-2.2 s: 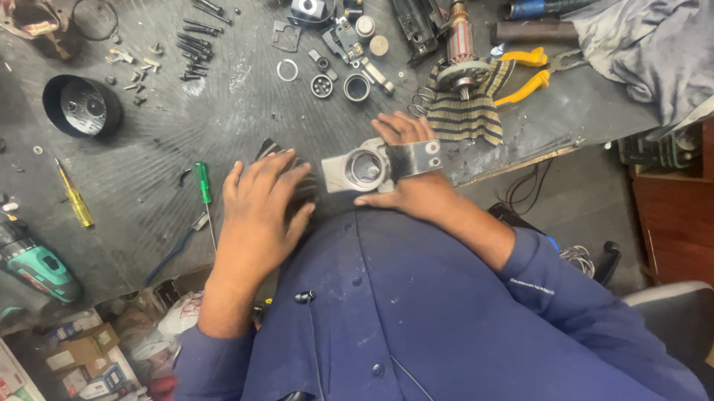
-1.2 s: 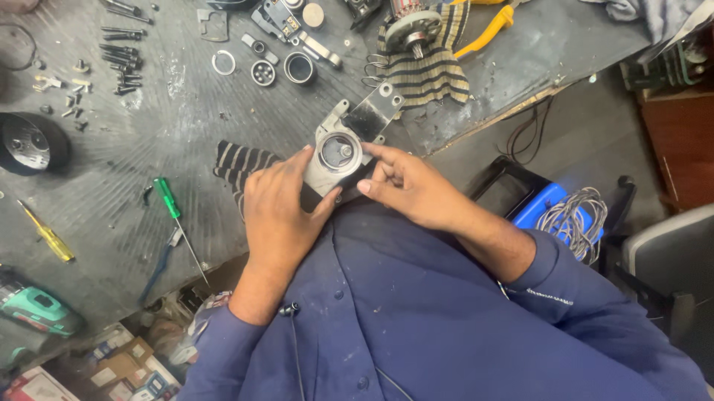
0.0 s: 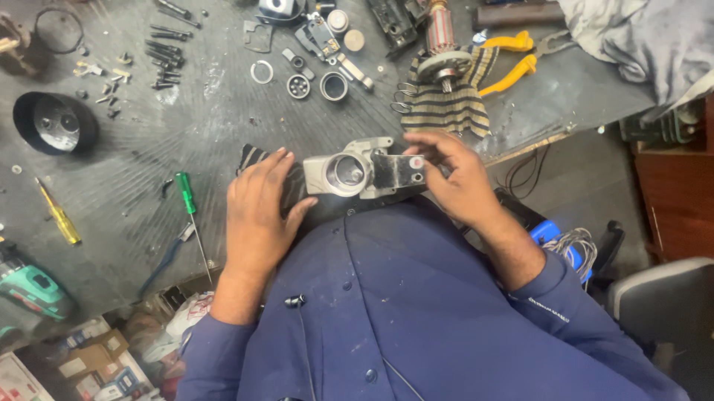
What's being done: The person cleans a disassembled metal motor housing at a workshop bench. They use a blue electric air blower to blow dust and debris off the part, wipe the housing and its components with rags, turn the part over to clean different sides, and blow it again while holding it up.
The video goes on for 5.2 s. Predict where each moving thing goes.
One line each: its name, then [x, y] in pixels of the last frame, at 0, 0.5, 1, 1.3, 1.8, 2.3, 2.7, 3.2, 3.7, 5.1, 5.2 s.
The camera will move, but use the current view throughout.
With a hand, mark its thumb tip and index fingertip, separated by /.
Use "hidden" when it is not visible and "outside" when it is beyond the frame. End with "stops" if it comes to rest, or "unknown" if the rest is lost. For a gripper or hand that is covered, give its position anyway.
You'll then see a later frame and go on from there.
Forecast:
silver metal housing with curved black bracket: [351, 170] [353, 173] [337, 186] [329, 174] [317, 182] [318, 178] [334, 188] [319, 150] stops
dark gray striped rag: [273, 176] [273, 180] [284, 147] [284, 168] [229, 171] [285, 189] [236, 184] [277, 221] [407, 284] outside outside
left hand: [311, 204]/[292, 159] [272, 192]/[263, 161] [270, 150]/[264, 128] [279, 181]/[275, 170] [236, 204]/[226, 192] [265, 215]/[274, 199] [233, 205]/[214, 189] [285, 224]/[268, 209] [398, 232]/[425, 244] outside outside
right hand: [419, 163]/[411, 133] [394, 182]/[403, 195] [374, 218]/[391, 212] [373, 206]/[370, 196] [371, 206]/[368, 197] [366, 205]/[365, 198] [383, 138]/[377, 160] [407, 199]/[394, 175] [416, 332]/[451, 321] outside outside

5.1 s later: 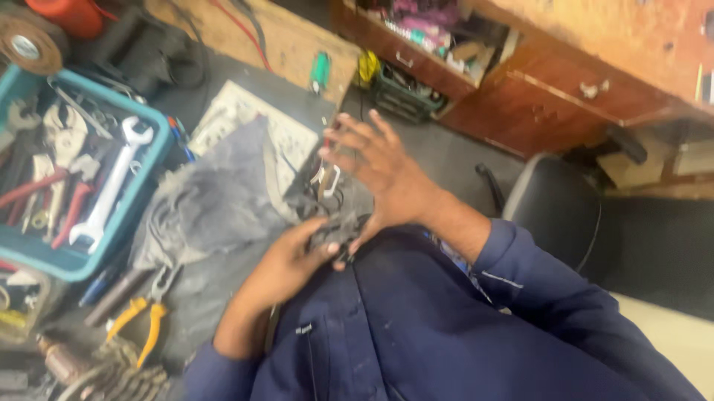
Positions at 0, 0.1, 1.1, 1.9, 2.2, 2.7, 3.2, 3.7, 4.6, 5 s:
dark gray striped rag: [338, 236] [328, 232] [327, 258] [288, 353] outside outside outside stops
blue electric air blower: hidden hidden outside outside [390, 120] [365, 236] [287, 288] [303, 348] outside outside
left hand: [335, 246]/[340, 224] [326, 241]/[329, 217] [297, 253]/[272, 252] [295, 380]/[276, 392] outside outside outside outside outside outside
right hand: [351, 240]/[326, 151] [357, 188]/[341, 107] outside outside [371, 99]/[378, 105] [365, 260]/[372, 237] [301, 321]/[301, 292] [309, 369]/[313, 354] outside outside

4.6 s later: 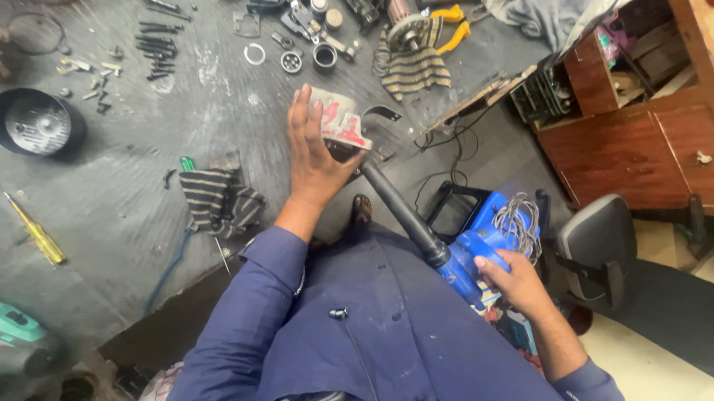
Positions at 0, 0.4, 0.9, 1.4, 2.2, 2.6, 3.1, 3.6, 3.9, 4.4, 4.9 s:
silver metal housing with curved black bracket: [339, 120] [333, 123] [325, 126] [323, 128] [316, 132] stops
blue electric air blower: [464, 264] [465, 266] [472, 253] [475, 248] [489, 235] [494, 213] [493, 211] [488, 209] [484, 214] [484, 224] [482, 223]
left hand: [366, 147]/[319, 102] [363, 155]/[334, 106] [338, 178]/[312, 133] [349, 156]/[315, 116] [338, 158]/[317, 118] [339, 162]/[319, 116] [335, 163]/[320, 116] [341, 161]/[319, 114] [340, 161]/[317, 116] [337, 158]/[307, 115] [335, 161]/[306, 117]
right hand: [480, 263]/[483, 275] [478, 263]/[482, 276] [480, 251]/[488, 265] [483, 243]/[490, 257] [494, 235]/[501, 231] [494, 226]/[513, 214] [493, 229]/[508, 217] [487, 222]/[503, 214] [488, 222]/[500, 216] [490, 224]/[500, 221] [485, 221]/[493, 219]

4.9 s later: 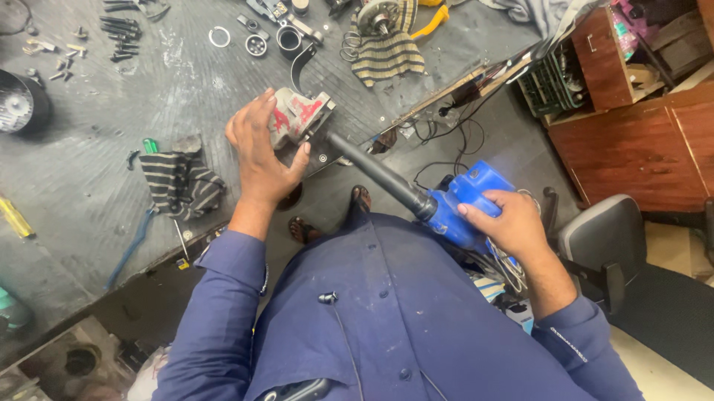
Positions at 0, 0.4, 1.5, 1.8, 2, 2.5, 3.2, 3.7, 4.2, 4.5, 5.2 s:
silver metal housing with curved black bracket: [299, 116] [301, 116] [310, 130] [317, 138] [302, 115] [309, 130] [290, 121] [276, 118] [259, 119] [258, 114] [274, 125]
blue electric air blower: [461, 212] [461, 213] [459, 223] [462, 225] [462, 223] [465, 218] [462, 224] [466, 198] [455, 183] [460, 163] [468, 162]
left hand: [307, 146]/[271, 98] [308, 146]/[274, 99] [312, 151]/[280, 129] [321, 167]/[280, 95] [295, 148]/[282, 97] [317, 164]/[300, 143] [289, 126]/[258, 111] [274, 117]/[241, 87] [231, 115]/[226, 88] [246, 109]/[223, 80] [250, 99]/[255, 84]
right hand: [463, 210]/[474, 208] [462, 209]/[473, 209] [467, 224]/[474, 222] [470, 227]/[477, 222] [469, 224]/[479, 216] [471, 217]/[483, 212] [467, 225]/[478, 221] [467, 199]/[483, 194] [460, 187]/[475, 176] [462, 170]/[476, 158] [467, 162]/[479, 152]

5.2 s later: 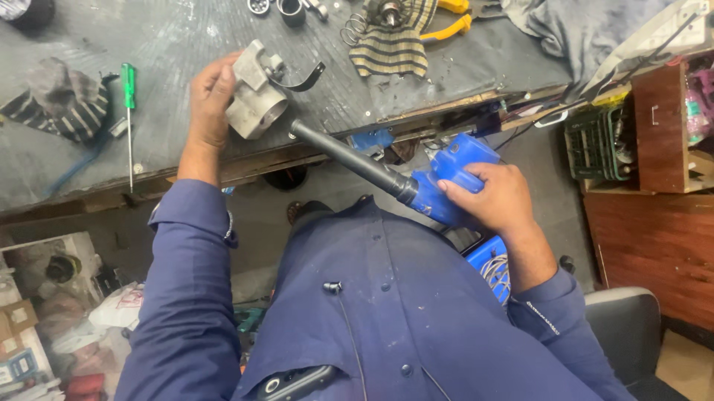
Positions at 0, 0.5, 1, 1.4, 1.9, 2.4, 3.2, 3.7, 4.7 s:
left hand: [233, 58]/[250, 49] [218, 58]/[246, 48] [222, 55]/[248, 48] [221, 54]/[247, 48] [197, 79]/[231, 54] [180, 92]/[227, 62] [187, 92]/[226, 63] [190, 94]/[226, 64] [196, 99]/[229, 66]
right hand: [441, 186]/[460, 181] [434, 180]/[455, 182] [433, 180]/[451, 188] [431, 181]/[444, 192] [430, 182]/[453, 186] [432, 179]/[449, 181] [430, 183]/[450, 185] [433, 181]/[451, 184] [435, 180]/[453, 191]

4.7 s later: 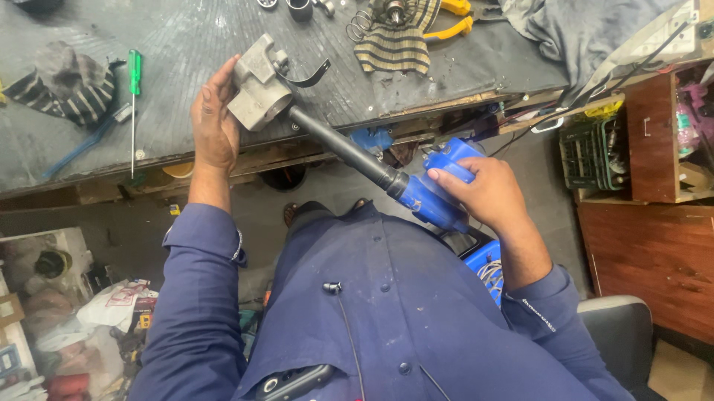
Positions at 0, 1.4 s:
left hand: [202, 85]/[235, 56] [276, 115]/[220, 53]

